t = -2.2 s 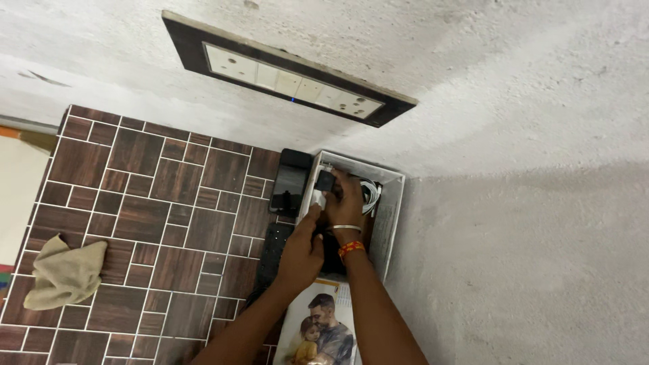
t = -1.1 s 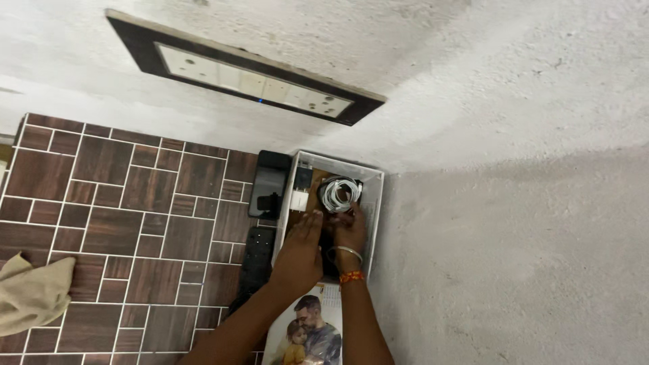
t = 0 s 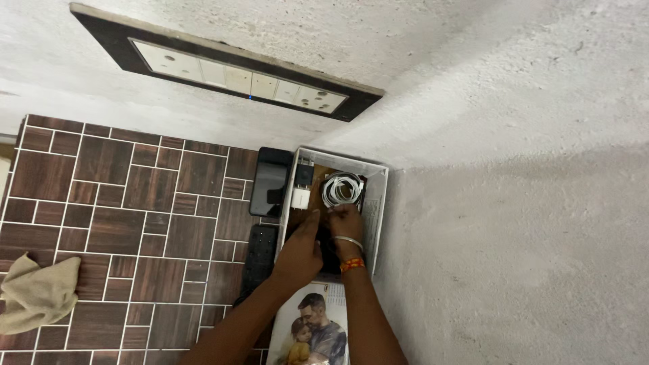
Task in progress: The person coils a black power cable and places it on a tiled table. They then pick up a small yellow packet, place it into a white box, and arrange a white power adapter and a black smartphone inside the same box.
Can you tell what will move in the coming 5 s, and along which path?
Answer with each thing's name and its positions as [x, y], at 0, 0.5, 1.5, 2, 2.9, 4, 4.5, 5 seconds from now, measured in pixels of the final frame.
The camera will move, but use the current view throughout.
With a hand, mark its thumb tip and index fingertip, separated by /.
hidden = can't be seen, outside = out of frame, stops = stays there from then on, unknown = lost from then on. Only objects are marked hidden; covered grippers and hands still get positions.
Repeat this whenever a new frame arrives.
left hand: [316, 244]/[315, 210] [316, 246]/[314, 212] [232, 307]/[242, 259] [194, 364]/[204, 305] outside outside outside outside
right hand: [331, 210]/[335, 209] [339, 208]/[342, 206] [277, 280]/[278, 270] [236, 332]/[239, 319] outside outside outside outside

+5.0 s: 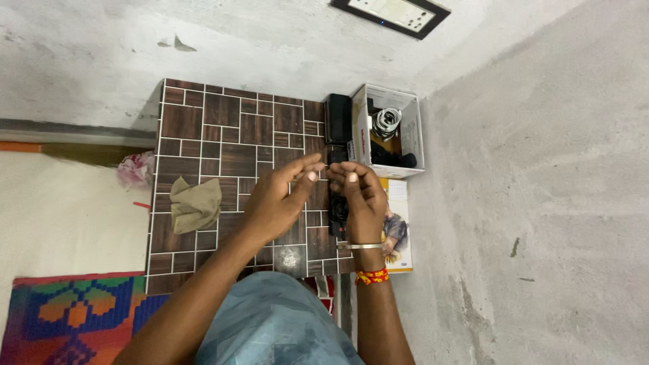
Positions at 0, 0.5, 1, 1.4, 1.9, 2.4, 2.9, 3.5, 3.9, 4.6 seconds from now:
left hand: [312, 178]/[316, 157] [312, 159]/[321, 146] [314, 151]/[323, 173] [304, 127]/[299, 176] [299, 118]/[295, 169] [306, 120]/[298, 171] [299, 116]/[295, 168] [305, 121]/[298, 170] [305, 94]/[302, 150] [356, 86]/[337, 151]
right hand: [351, 172]/[343, 164] [370, 162]/[344, 158] [385, 162]/[347, 172] [392, 149]/[362, 186] [404, 132]/[367, 167] [396, 134]/[352, 162] [394, 134]/[351, 161] [393, 137]/[348, 163] [405, 116]/[357, 143] [452, 117]/[381, 140]

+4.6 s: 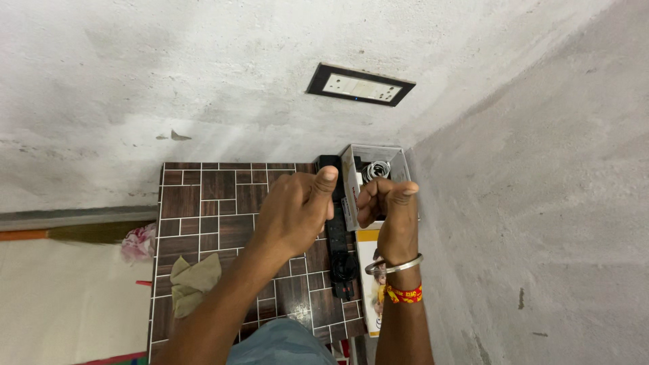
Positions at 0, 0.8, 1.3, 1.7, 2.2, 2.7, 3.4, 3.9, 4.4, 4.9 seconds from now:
left hand: [327, 172]/[322, 223] [325, 176]/[321, 226] [322, 176]/[320, 228] [321, 178]/[318, 227] [320, 178]/[316, 228] [320, 180]/[316, 228] [318, 183]/[311, 231] stops
right hand: [418, 190]/[362, 207] [418, 194]/[364, 211] [405, 194]/[356, 211] [399, 189]/[351, 210] [395, 192]/[347, 210] [396, 192]/[349, 210] [388, 197]/[342, 212] [382, 195]/[334, 207] [379, 197]/[333, 206] [376, 196]/[331, 202]

